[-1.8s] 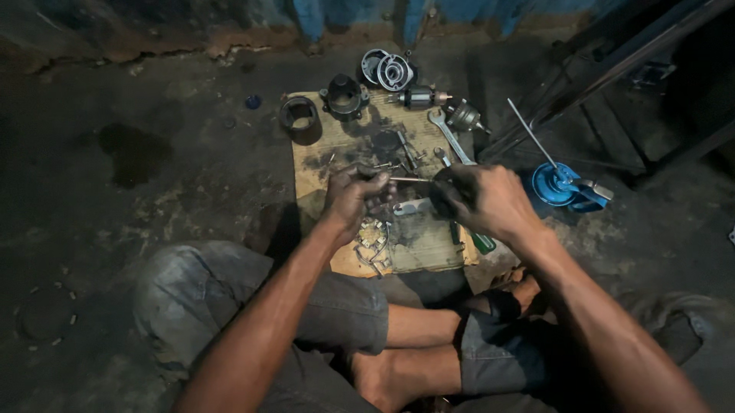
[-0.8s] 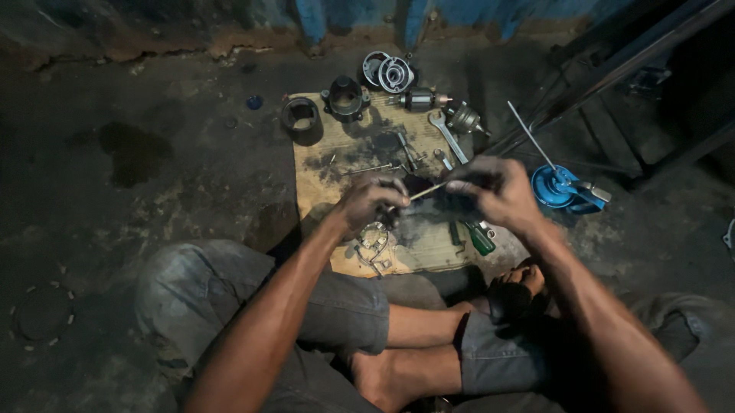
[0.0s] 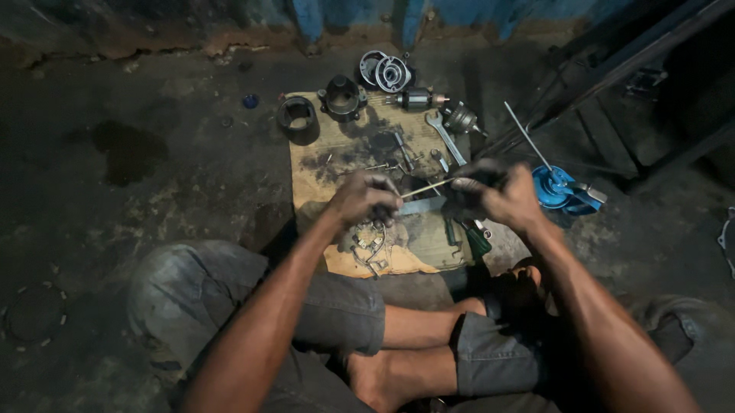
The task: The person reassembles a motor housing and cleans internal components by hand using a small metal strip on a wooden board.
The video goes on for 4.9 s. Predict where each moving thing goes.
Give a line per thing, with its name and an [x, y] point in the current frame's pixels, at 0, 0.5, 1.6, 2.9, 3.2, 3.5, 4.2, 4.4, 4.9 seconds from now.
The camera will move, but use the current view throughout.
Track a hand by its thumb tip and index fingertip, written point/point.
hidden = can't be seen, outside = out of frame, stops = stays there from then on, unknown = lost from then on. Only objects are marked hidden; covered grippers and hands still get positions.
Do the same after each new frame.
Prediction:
dark cleaning rag: [471, 193] [423, 212] [427, 217] [417, 201] [422, 218] [423, 205] [429, 217] [426, 202] [431, 220]
long thin through bolt: [425, 189] hidden [399, 188] hidden hidden [399, 189] [388, 175] [383, 167] [391, 175]
left hand: [398, 201]/[399, 202] [400, 198]/[405, 197] [387, 181]/[389, 186] [394, 204]/[398, 213] [387, 206]/[402, 197] [393, 191]/[381, 177] [383, 163]/[388, 152] [381, 164]/[382, 158] [389, 169]/[399, 156]
right hand: [471, 186]/[460, 181] [412, 227]/[413, 184] [426, 207]/[429, 219] [422, 211]/[427, 198] [426, 220]/[418, 218] [418, 199]/[420, 194] [439, 174]/[430, 195] [418, 192]/[420, 184] [435, 182]/[429, 190]

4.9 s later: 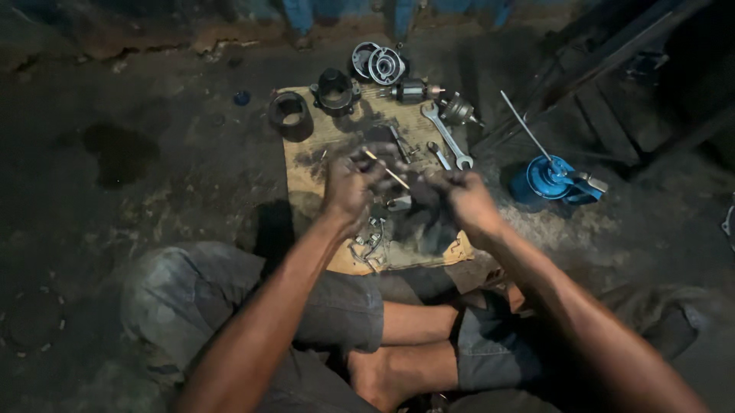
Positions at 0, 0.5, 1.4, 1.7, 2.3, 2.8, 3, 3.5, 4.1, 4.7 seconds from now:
dark cleaning rag: [430, 213] [420, 219] [498, 212] [502, 230] [454, 224] [447, 214] [453, 214] [428, 199] [449, 196] [453, 198]
long thin through bolt: [386, 169] [384, 169] [476, 176] [478, 177] stops
long thin through bolt: hidden hidden hidden hidden hidden hidden [366, 160] [405, 167] [414, 181] [409, 177]
green-handled screwdriver: [471, 224] [471, 224] [471, 224] [471, 224] [447, 231] [428, 237] [448, 237] stops
left hand: [384, 162]/[394, 149] [381, 162]/[392, 144] [382, 163]/[375, 149] [376, 165]/[371, 158] [389, 182]/[384, 175] [366, 180]/[369, 166] [371, 168]/[370, 161] [379, 161]/[379, 149] [383, 183]/[384, 170] [384, 180]/[386, 169]
right hand: [432, 174]/[426, 182] [421, 183]/[404, 183] [495, 198]/[496, 191] [509, 204]/[528, 206] [449, 219]/[458, 216] [432, 211]/[440, 204] [428, 203]/[441, 199] [413, 189]/[413, 180] [434, 195]/[430, 171] [446, 184]/[438, 168]

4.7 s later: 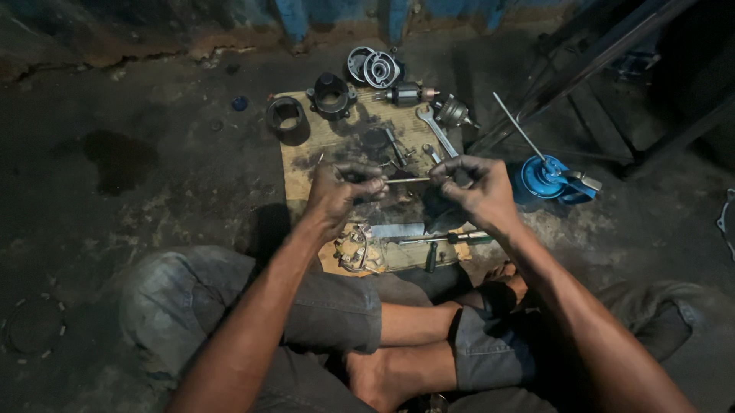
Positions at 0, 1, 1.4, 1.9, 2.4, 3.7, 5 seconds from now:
dark cleaning rag: [448, 201] [452, 197] [468, 167] [435, 199] [447, 192] [416, 207] [459, 200]
long thin through bolt: [404, 180] [409, 187] [403, 184] [403, 196] [397, 184] hidden [380, 186]
left hand: [380, 184]/[382, 173] [390, 193]/[389, 185] [372, 181]/[378, 174] [390, 191]/[392, 183] [371, 177]/[375, 171] [395, 190]/[395, 183] [332, 131]/[335, 164]
right hand: [441, 187]/[433, 171] [435, 189]/[430, 186] [463, 167]/[454, 138] [411, 218]/[432, 180] [469, 152]/[453, 161] [415, 209]/[414, 194] [454, 168]/[448, 177]

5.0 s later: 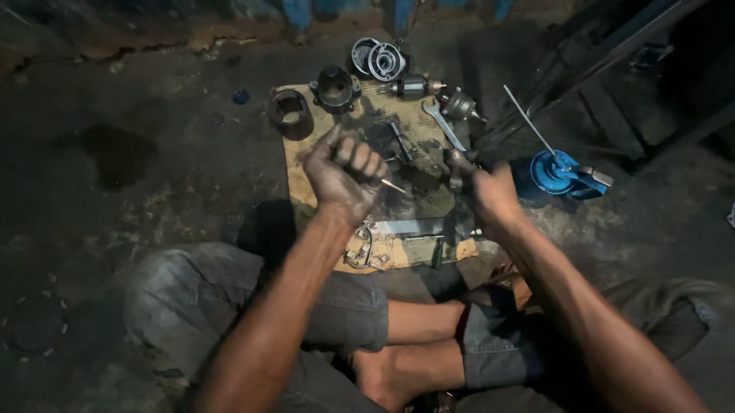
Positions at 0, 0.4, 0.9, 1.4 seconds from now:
dark cleaning rag: [464, 195] [412, 198] [439, 206] [425, 199]
left hand: [335, 125]/[339, 159] [350, 136]/[347, 167] [347, 126]/[340, 163] [377, 146]/[395, 152]
right hand: [459, 163]/[453, 171] [408, 192]/[408, 204] [428, 175]/[421, 182] [425, 191]/[424, 199]

